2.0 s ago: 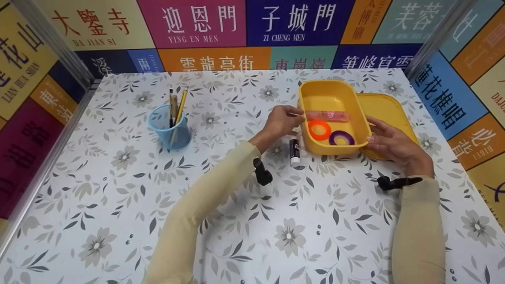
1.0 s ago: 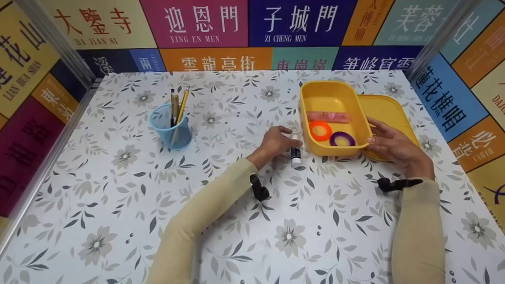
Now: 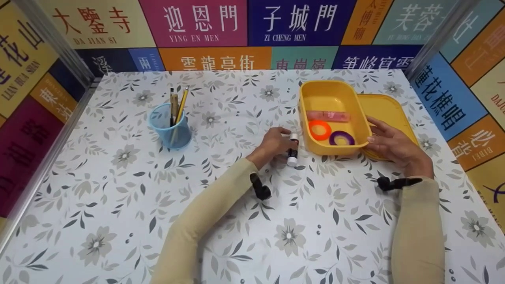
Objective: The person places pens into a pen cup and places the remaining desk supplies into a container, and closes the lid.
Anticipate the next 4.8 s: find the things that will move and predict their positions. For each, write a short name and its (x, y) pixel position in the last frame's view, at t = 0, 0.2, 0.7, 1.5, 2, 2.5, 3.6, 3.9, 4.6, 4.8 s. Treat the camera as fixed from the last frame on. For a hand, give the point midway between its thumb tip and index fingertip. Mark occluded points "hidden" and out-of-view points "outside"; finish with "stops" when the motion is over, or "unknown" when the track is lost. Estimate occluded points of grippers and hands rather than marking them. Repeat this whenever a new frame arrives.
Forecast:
black and white glue stick: (294, 149) (292, 147) (296, 131) (322, 122) (323, 116) (331, 123) (341, 139) stops
left hand: (298, 137) (297, 134) (302, 119) (325, 108) (324, 105) (335, 109) (329, 108) (322, 105) (310, 113) (310, 117)

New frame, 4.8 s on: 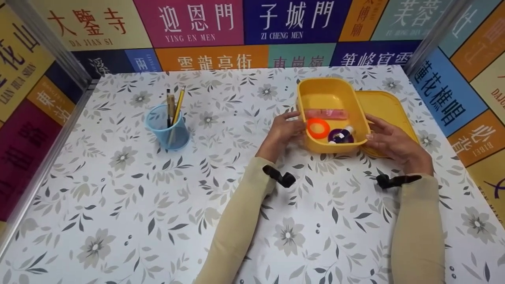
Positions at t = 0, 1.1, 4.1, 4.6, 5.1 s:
yellow plastic lid: (382, 122) (382, 122) (391, 107) stops
right hand: (369, 122) (385, 127) (429, 119) (422, 121) (423, 118)

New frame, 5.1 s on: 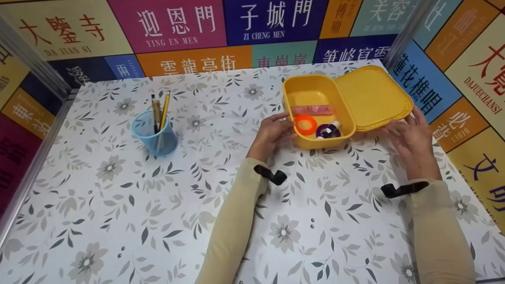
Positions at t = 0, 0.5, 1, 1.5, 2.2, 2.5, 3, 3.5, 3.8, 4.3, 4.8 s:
yellow plastic lid: (373, 99) (374, 103) (373, 98) (378, 90) (373, 71) (361, 70) (335, 78) (319, 80) stops
left hand: (297, 115) (297, 115) (297, 115) (290, 106) (292, 73) (310, 63) (318, 61) (316, 64) (313, 69) (306, 75) (295, 72)
right hand: (403, 109) (406, 114) (405, 111) (409, 102) (398, 91) (385, 90) (359, 97) (336, 111) (334, 114) (337, 115) (363, 89)

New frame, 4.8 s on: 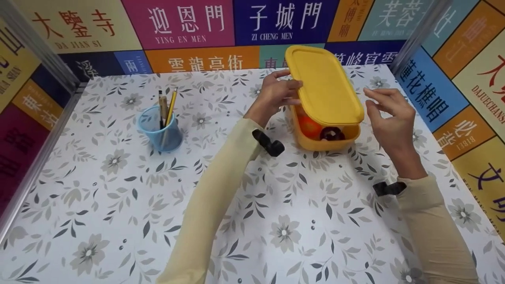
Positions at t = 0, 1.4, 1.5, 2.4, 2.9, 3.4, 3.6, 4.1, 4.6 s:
yellow plastic lid: (325, 85) (328, 98) (328, 98) (324, 108) (324, 108) (324, 108) (323, 108) (324, 109) hidden
left hand: (302, 74) (305, 90) (305, 92) (301, 101) (300, 103) (307, 104) unknown
right hand: (370, 93) (363, 108) (362, 108) (358, 113) (357, 113) (348, 113) (349, 114) (345, 103) unknown

